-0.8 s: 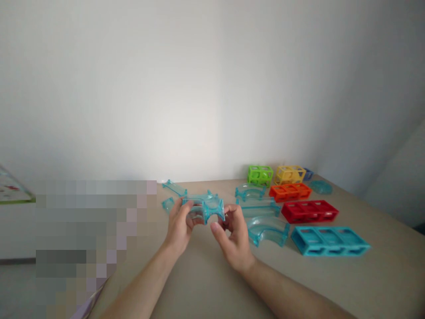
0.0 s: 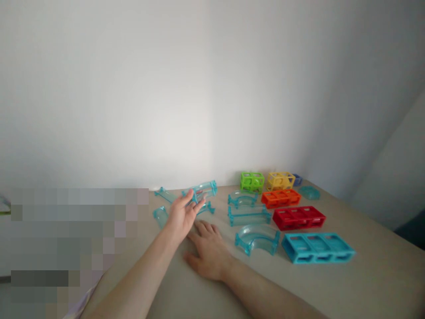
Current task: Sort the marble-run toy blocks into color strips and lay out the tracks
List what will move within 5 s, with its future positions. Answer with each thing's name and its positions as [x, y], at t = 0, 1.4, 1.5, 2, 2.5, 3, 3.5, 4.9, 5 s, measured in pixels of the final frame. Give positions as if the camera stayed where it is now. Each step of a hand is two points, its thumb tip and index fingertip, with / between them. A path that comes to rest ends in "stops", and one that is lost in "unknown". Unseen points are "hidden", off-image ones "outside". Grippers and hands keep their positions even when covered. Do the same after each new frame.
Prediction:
clear blue curved tube: [201, 191] [220, 189] stops
clear blue straight track half: [161, 216] [161, 216] [161, 216] [155, 223] [149, 231] [142, 239] [193, 205] [203, 224] [203, 224]
clear blue wavy track half: [205, 207] [205, 207] [205, 207] [205, 207] [182, 206] [186, 196] [188, 197] [175, 213] [175, 215]
left hand: [193, 192]/[193, 192] [214, 189]/[211, 191] [212, 189]/[210, 190] [178, 215]/[176, 211] [166, 218]/[169, 219] [170, 211]/[173, 216] [178, 211]/[176, 219] [181, 212]/[177, 222] [181, 215]/[179, 223]
right hand: [186, 257]/[184, 235] [187, 258]/[185, 234] [187, 258]/[185, 234] [187, 256]/[185, 239] [193, 251]/[187, 239] [193, 235]/[194, 220] [199, 223]/[208, 206] [204, 221]/[199, 226] [203, 220]/[198, 227]

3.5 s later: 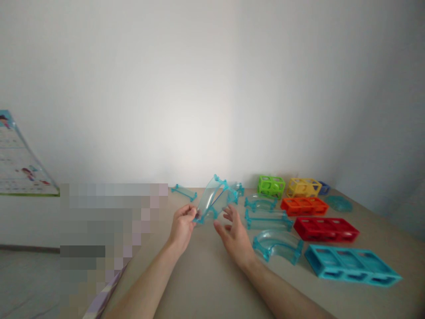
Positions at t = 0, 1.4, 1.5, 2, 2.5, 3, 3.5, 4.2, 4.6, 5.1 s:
clear blue straight track half: [214, 204] [222, 223] [222, 223] [224, 224] [221, 226] [222, 226] [221, 225] [233, 221] [223, 230] [222, 232]
clear blue straight track half: [184, 191] [184, 191] [184, 191] [184, 191] [184, 191] [184, 191] [184, 192] [203, 204] [210, 231] [214, 233]
clear blue wavy track half: [210, 195] [197, 209] [196, 211] [192, 213] [172, 207] [177, 225] [175, 232] stops
left hand: [199, 208]/[196, 215] [199, 210]/[195, 218] [200, 212]/[197, 219] [196, 213]/[193, 222] [175, 204]/[176, 215] [176, 206]/[177, 213] [186, 198]/[190, 193] [197, 183]/[197, 172] [210, 205]/[212, 213] [211, 205]/[212, 214]
right hand: [217, 221]/[226, 206] [222, 220]/[216, 224] [222, 219]/[216, 225] [224, 217]/[220, 228] [223, 219]/[221, 232] [222, 218]/[220, 230] [221, 219]/[220, 232] [231, 215]/[226, 225] [223, 217]/[221, 230] [221, 219]/[220, 232]

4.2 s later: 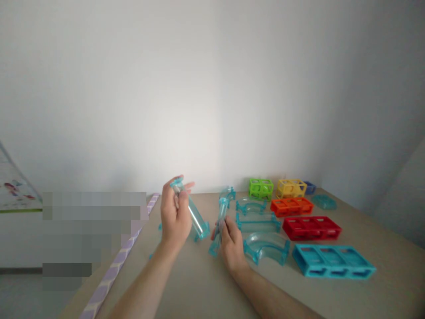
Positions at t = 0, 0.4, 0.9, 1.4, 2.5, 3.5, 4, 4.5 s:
clear blue straight track half: [220, 225] [209, 235] [207, 237] [200, 238] [191, 233] [209, 223] [212, 223] [214, 229]
clear blue straight track half: [192, 210] [198, 237] [203, 239] [199, 241] [191, 234] [209, 222] [212, 222] [214, 229]
left hand: [184, 189]/[185, 178] [199, 210]/[202, 218] [200, 210]/[202, 220] [192, 208]/[195, 206] [179, 203]/[192, 210] [205, 212]/[208, 207] [218, 224]/[216, 216] [222, 228]/[222, 218]
right hand: [221, 219]/[217, 230] [213, 222]/[212, 236] [211, 224]/[211, 238] [207, 231]/[209, 240] [210, 230]/[200, 249] [215, 225]/[215, 242] [215, 231]/[215, 240] [197, 263]/[204, 273]

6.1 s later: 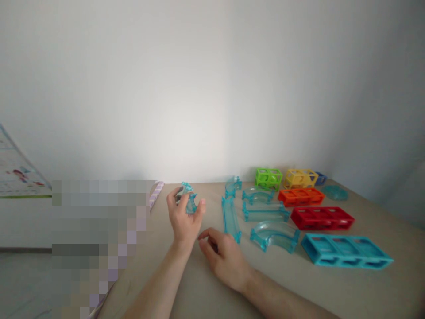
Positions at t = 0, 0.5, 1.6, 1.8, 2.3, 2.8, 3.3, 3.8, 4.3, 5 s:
clear blue wavy track half: [187, 199] [214, 219] [195, 218] [197, 230] [199, 235] [199, 238] [198, 241] [197, 243] [198, 242] [196, 229]
clear blue wavy track half: [191, 203] [220, 227] [219, 238] [221, 235] [220, 238] [219, 239] [217, 242] [216, 245] [217, 244] [209, 226]
left hand: [202, 200]/[198, 196] [231, 242]/[227, 238] [199, 192]/[201, 196] [205, 196]/[208, 209] [210, 201]/[205, 217] [210, 202]/[200, 219] [206, 197]/[205, 203] [211, 202]/[212, 204] [210, 202]/[210, 205] [197, 195]/[203, 203]
right hand: [203, 240]/[199, 247] [222, 217]/[208, 229] [211, 229]/[202, 240] [213, 224]/[207, 237] [213, 226]/[209, 238] [211, 227]/[208, 241] [211, 230]/[213, 245] [208, 240]/[212, 245] [209, 238]/[213, 242] [210, 235]/[212, 262]

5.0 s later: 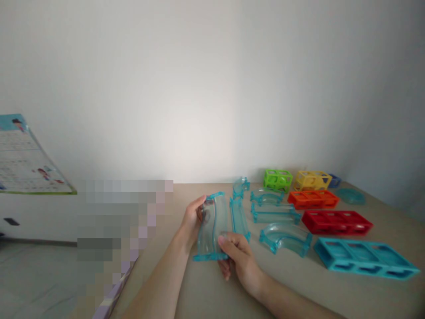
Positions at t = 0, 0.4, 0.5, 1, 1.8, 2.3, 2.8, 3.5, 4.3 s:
clear blue wavy track half: [207, 228] [201, 213] [198, 208] [210, 197] [217, 198] [215, 198] [213, 197] [206, 197] [211, 203]
clear blue wavy track half: [220, 226] [206, 205] [200, 200] [214, 199] [222, 201] [220, 200] [218, 199] [211, 196] [217, 204]
left hand: [206, 195]/[212, 203] [186, 195]/[187, 198] [181, 197]/[181, 199] [202, 200]/[200, 204] [217, 214]/[218, 207] [217, 213]/[215, 206] [216, 212]/[214, 204] [214, 209]/[212, 205] [211, 217]/[213, 215]
right hand: [220, 235]/[222, 261] [208, 275]/[208, 296] [207, 279]/[207, 300] [206, 283]/[203, 301] [204, 285]/[205, 303] [202, 290]/[202, 301] [201, 298]/[202, 300] [202, 300]/[202, 300] [202, 302]/[202, 302]

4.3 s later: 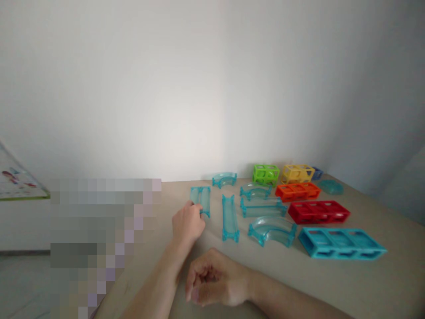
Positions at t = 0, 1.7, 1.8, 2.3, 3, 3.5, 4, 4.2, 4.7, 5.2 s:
purple and white snake puzzle stick: [127, 242] [127, 238] [131, 220] [195, 222] [201, 203] [190, 192] [187, 194] [188, 191] [190, 189] [191, 188]
left hand: [201, 215]/[203, 212] [153, 206]/[151, 203] [153, 197]/[151, 190] [195, 205]/[203, 209] [199, 201]/[209, 201] [193, 201]/[203, 193] [189, 198]/[205, 194] [190, 198]/[205, 196] [194, 199]/[208, 197] [194, 200]/[208, 197]
right hand: [188, 304]/[189, 303] [192, 303]/[190, 295] [192, 300]/[189, 292] [213, 236]/[190, 251] [214, 229]/[200, 243] [201, 242]/[203, 250] [210, 230]/[209, 252] [210, 230]/[207, 250] [210, 229]/[204, 249] [210, 230]/[203, 249]

